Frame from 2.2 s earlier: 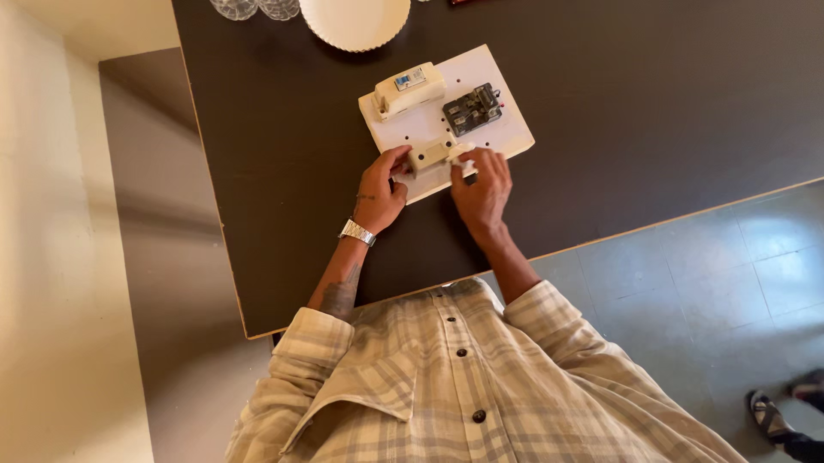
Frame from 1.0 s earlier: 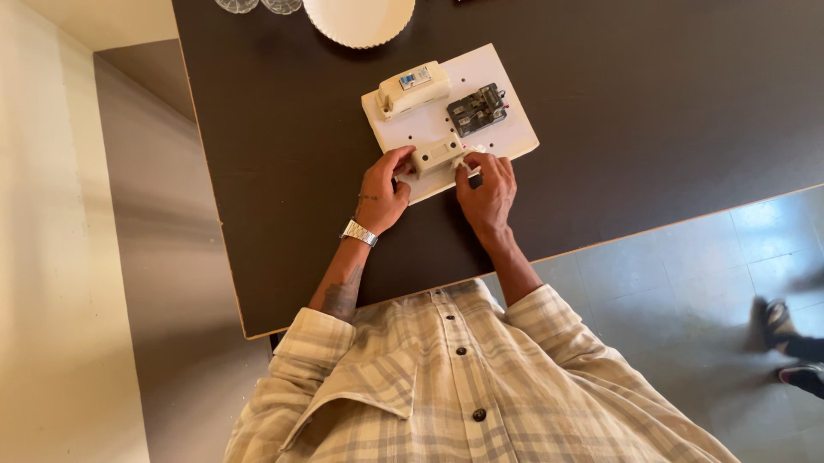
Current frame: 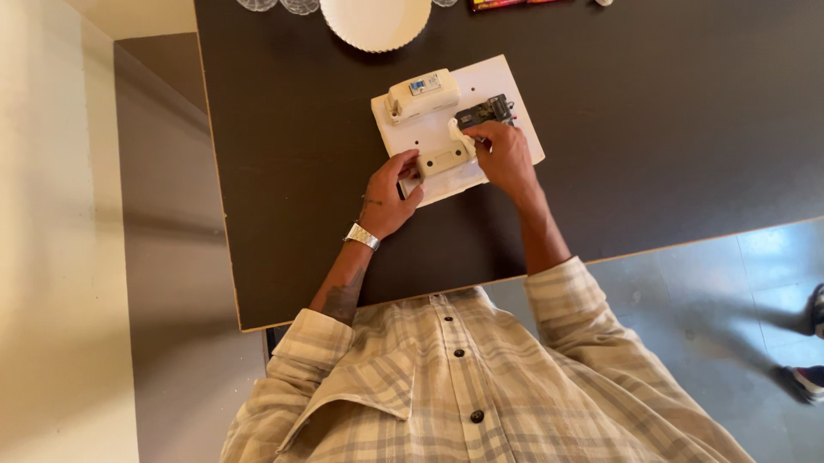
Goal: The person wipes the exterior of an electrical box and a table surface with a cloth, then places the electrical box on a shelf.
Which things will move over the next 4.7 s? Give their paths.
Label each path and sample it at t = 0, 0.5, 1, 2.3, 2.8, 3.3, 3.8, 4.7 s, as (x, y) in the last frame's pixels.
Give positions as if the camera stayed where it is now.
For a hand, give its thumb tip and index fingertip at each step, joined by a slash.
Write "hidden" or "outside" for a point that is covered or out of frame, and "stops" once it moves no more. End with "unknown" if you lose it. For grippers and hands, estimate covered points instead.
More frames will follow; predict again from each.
white electrical box with switches: (457, 129) (453, 144) (452, 140) (453, 125) (449, 94) (434, 74) (413, 73) (385, 59)
white wiping tissue: (461, 135) (413, 165) (419, 156) hidden hidden hidden hidden hidden
left hand: (420, 188)/(416, 152) (423, 198)/(398, 150) (420, 199)/(395, 152) (403, 170)/(369, 146) (408, 135)/(360, 88) (404, 81)/(372, 23) (389, 101)/(362, 59) (355, 99)/(333, 63)
right hand: (478, 141)/(467, 130) (429, 155)/(410, 160) (419, 149)/(416, 150) (425, 172)/(423, 141) (432, 141)/(441, 100) (413, 122)/(446, 81) (395, 136)/(423, 97) (364, 137)/(391, 96)

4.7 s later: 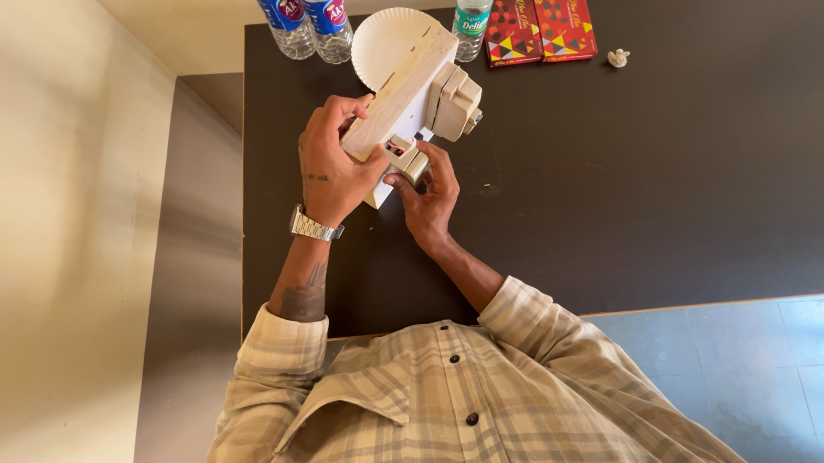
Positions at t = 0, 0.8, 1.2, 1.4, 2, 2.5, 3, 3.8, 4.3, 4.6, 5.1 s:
white electrical box with switches: (409, 113) (407, 105) (391, 94) (386, 101) (381, 103) (373, 104) stops
white wiping tissue: hidden (433, 157) (517, 176) (533, 148) (475, 94) (471, 175) (515, 172) (571, 219) (453, 250) (531, 166) (356, 238)
left hand: (378, 144)/(362, 113) (372, 140)/(370, 100) (354, 123)/(343, 82) (344, 108)/(333, 70) (341, 96)/(330, 65) (325, 96)/(315, 61) (335, 81)/(328, 81) (332, 73)/(326, 81) unknown
right hand: (385, 176)/(413, 144) (444, 171)/(435, 149) (531, 172)/(524, 161) (545, 142)/(543, 132) (482, 87)/(481, 86) (482, 170)/(473, 171) (532, 170)/(526, 163) (570, 218)/(569, 214) (472, 251)/(467, 246) (530, 168)/(530, 163) (379, 243)/(374, 238)

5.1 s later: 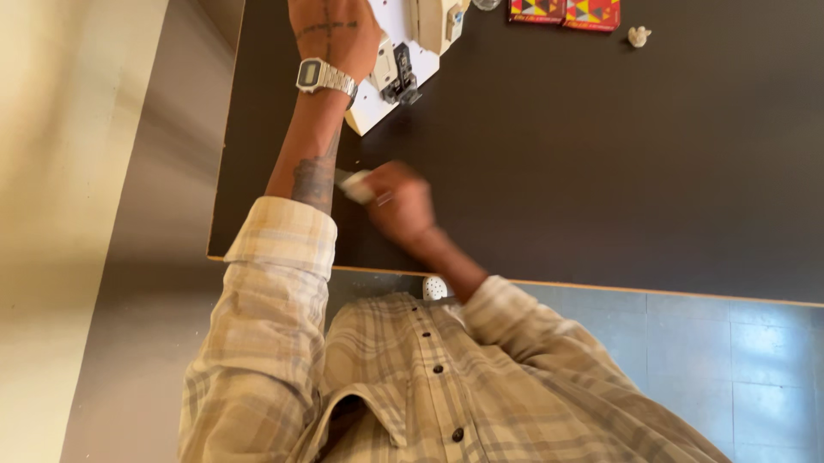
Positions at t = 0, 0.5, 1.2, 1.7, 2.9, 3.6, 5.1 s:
white electrical box with switches: (397, 44) (405, 51) (391, 47) (383, 49) (394, 60) (446, 65) (446, 63)
white wiping tissue: (355, 186) (395, 199) (387, 139) (485, 99) (483, 157) (470, 216) hidden
left hand: (364, 13)/(354, 24) (368, 14)/(367, 26) (354, 25)/(351, 31) (342, 7)/(338, 5) (345, 31)/outside (413, 38)/(409, 42) (409, 24)/(406, 27)
right hand: (378, 196)/(374, 190) (410, 214)/(401, 211) (398, 160)/(390, 157) (494, 100)/(493, 96) (479, 154)/(481, 149) (468, 213)/(462, 204) (324, 232)/(323, 222)

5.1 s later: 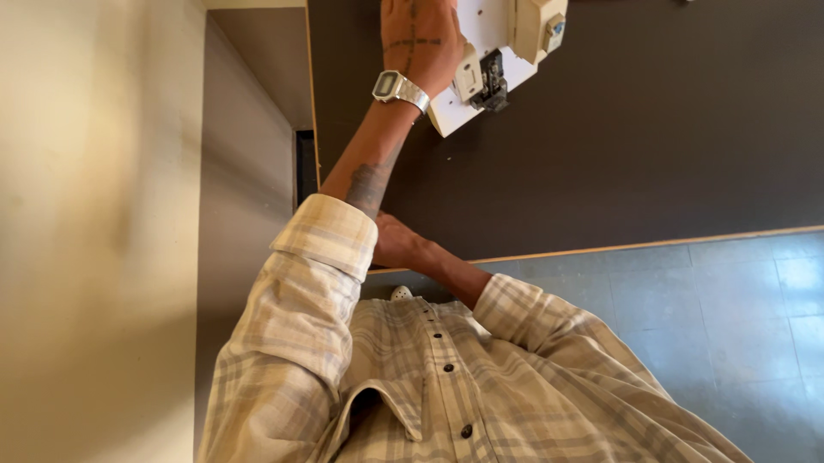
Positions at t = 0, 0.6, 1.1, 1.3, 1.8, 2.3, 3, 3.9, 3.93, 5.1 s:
white electrical box with switches: (487, 46) (493, 61) (496, 95) (488, 99) (487, 100) (492, 113) (491, 106) (494, 117) stops
white wiping tissue: hidden (416, 190) (575, 81) (553, 64) (555, 55) (564, 78) (516, 74) (505, 82) (507, 80) (527, 71)
left hand: (450, 8)/(447, 12) (452, 37)/outside (454, 78)/(463, 32) (454, 84)/(464, 37) (454, 89)/(462, 43) (467, 98)/(456, 60) (469, 95)/(458, 55) (469, 100)/(495, 68) stops
right hand: (359, 227)/(356, 216) (433, 201)/(425, 195) (587, 99)/(587, 86) (570, 83)/(564, 48) (569, 71)/(568, 43) (584, 69)/(574, 60) (530, 97)/(529, 58) (533, 76)/(530, 60) (538, 72)/(532, 59) (569, 41)/(571, 37)

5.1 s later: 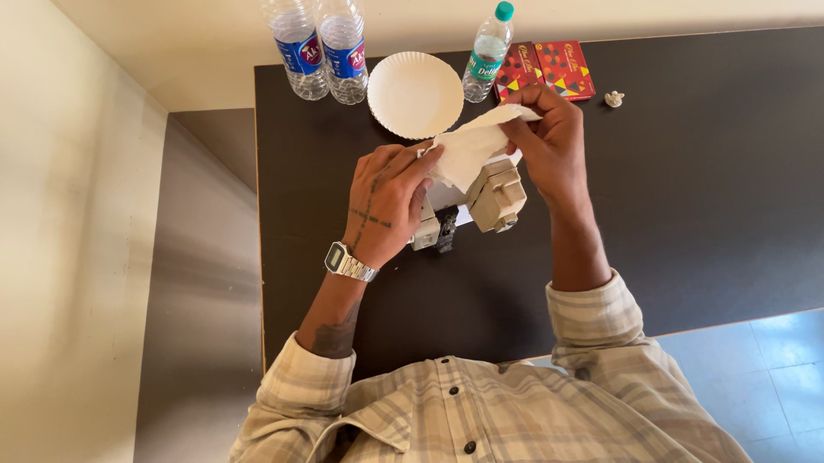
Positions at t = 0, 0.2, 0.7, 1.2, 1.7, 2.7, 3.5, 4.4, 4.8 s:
white electrical box with switches: (451, 193) (450, 194) (450, 192) (450, 185) (450, 185) (444, 185) (459, 180) (464, 181) (470, 180)
white wiping tissue: (472, 145) (474, 139) (468, 141) (502, 155) (501, 141) (461, 154) (521, 137) (518, 130) (402, 170)
left hand: (427, 181)/(439, 147) (426, 181)/(438, 146) (426, 180)/(438, 144) (424, 179)/(413, 121) (423, 180)/(426, 138) (421, 179)/(419, 150) (419, 178)/(382, 161) (413, 184)/(375, 150) (407, 184)/(377, 149)
right hand: (502, 117)/(504, 112) (513, 106)/(507, 124) (496, 127)/(505, 120) (546, 154)/(522, 150) (524, 120)/(511, 119) (466, 176)/(456, 152) (516, 155)/(515, 140) (506, 173)/(500, 145) (421, 210)/(409, 181)

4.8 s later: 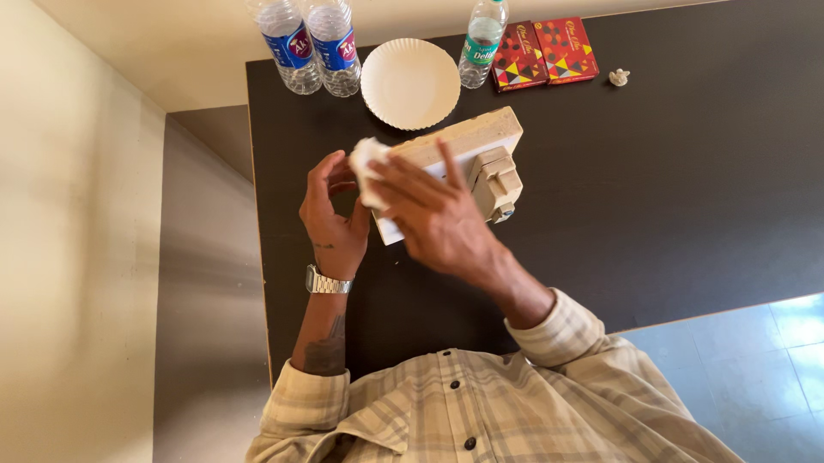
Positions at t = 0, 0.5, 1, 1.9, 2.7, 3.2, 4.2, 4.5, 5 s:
white electrical box with switches: (440, 172) (432, 173) (429, 176) (408, 183) (421, 178) (429, 165) (422, 160) (425, 162) (428, 165)
white wiping tissue: (368, 170) (448, 121) (435, 128) (449, 124) (493, 143) (486, 180) (611, 156) (599, 167) (513, 199)
left hand: (377, 184)/(342, 150) (379, 184)/(336, 151) (377, 186)/(335, 153) (427, 183)/(418, 145) (426, 166)/(417, 146) (430, 159)/(423, 140) (427, 156)/(419, 137) (422, 156)/(420, 135) (422, 155)/(420, 130)
right hand: (393, 208)/(377, 180) (449, 172)/(440, 151) (441, 174)/(428, 146) (456, 167)/(447, 140) (512, 148)/(485, 137) (494, 181)/(484, 176) (614, 167)/(617, 165) (589, 194)/(590, 185) (519, 229)/(515, 220)

